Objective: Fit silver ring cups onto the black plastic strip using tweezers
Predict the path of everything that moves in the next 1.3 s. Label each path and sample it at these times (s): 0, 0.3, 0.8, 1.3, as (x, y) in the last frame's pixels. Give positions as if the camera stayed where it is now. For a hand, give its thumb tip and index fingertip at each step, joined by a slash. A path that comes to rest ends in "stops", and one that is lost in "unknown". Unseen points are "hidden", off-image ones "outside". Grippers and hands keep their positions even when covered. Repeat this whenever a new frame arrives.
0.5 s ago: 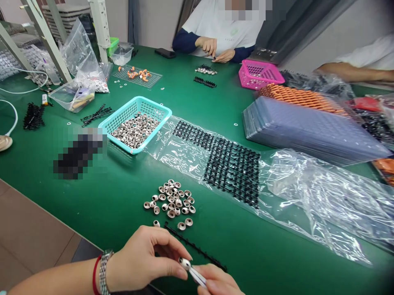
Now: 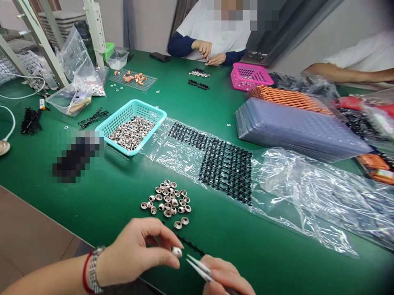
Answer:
black plastic strip: (188, 243) (188, 243) (188, 243) (169, 231)
left hand: (182, 256)/(177, 248) (130, 153)/(135, 138) (169, 220)/(167, 221) (163, 250)/(168, 252)

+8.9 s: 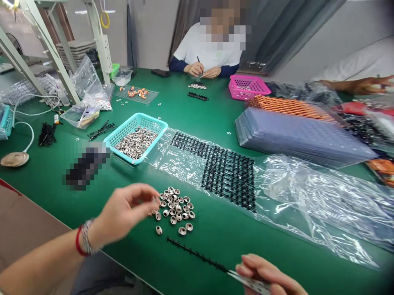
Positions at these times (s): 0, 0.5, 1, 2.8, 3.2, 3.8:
metal tweezers: hidden (201, 255) hidden (199, 277) outside (231, 275)
black plastic strip: (197, 254) (181, 251) (161, 188) hidden hidden hidden
black plastic strip: hidden hidden hidden (181, 256) (203, 265) (181, 252)
left hand: (159, 205)/(160, 199) (161, 218)/(162, 215) (151, 193)/(150, 191) (158, 232)/(157, 230) (185, 284)/(188, 284) (179, 277)/(183, 275)

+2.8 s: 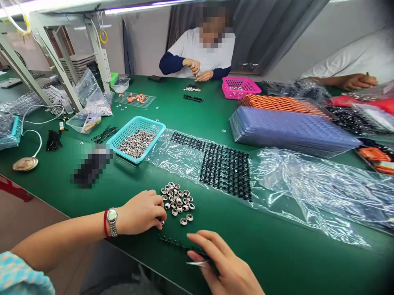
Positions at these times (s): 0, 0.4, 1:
metal tweezers: (202, 264) (273, 276) (230, 259)
black plastic strip: (183, 246) (204, 251) (184, 240)
left hand: (162, 226)/(160, 224) (188, 268)/(191, 268) (181, 261)/(186, 262)
right hand: (198, 254)/(187, 241) (260, 258)/(246, 264) (193, 239)/(196, 247)

